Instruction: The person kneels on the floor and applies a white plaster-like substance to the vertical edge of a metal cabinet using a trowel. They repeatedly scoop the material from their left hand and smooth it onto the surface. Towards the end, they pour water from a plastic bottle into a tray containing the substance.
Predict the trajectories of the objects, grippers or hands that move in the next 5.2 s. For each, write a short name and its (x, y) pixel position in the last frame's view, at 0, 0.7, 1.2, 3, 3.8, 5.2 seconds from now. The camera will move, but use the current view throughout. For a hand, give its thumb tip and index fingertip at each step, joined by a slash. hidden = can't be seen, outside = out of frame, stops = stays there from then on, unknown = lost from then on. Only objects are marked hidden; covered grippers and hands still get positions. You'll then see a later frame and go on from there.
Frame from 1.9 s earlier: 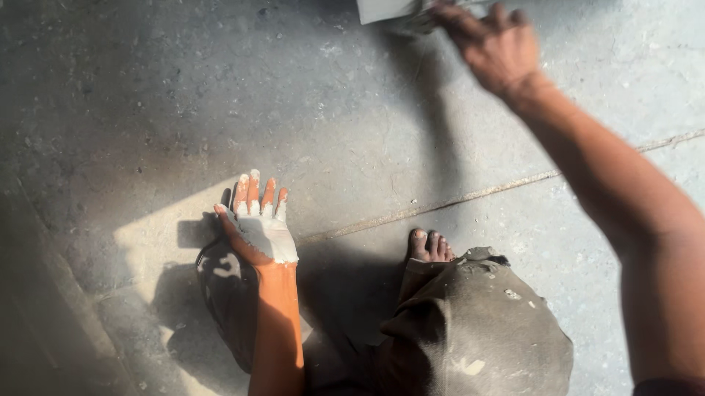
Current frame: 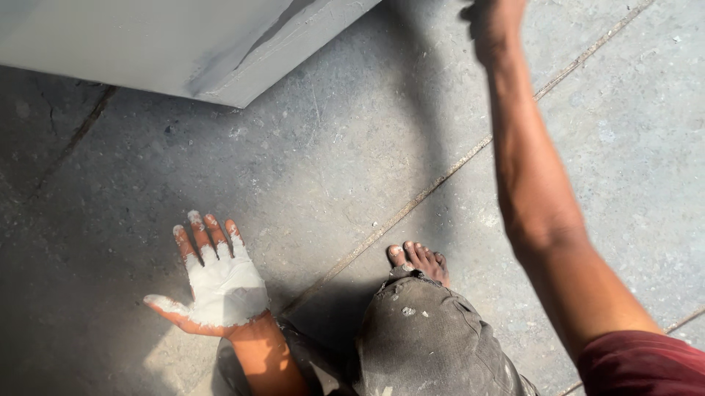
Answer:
putty trowel with wide metal blade: hidden (218, 126) (211, 315) outside (228, 291) hidden
left hand: (147, 298)/(179, 226) outside/(123, 337) (119, 299)/(180, 231) (163, 316)/(199, 243) (134, 388)/(134, 299) unknown
right hand: outside (238, 176)/(225, 136) (275, 319)/(225, 311) outside (272, 280)/(244, 276) unknown

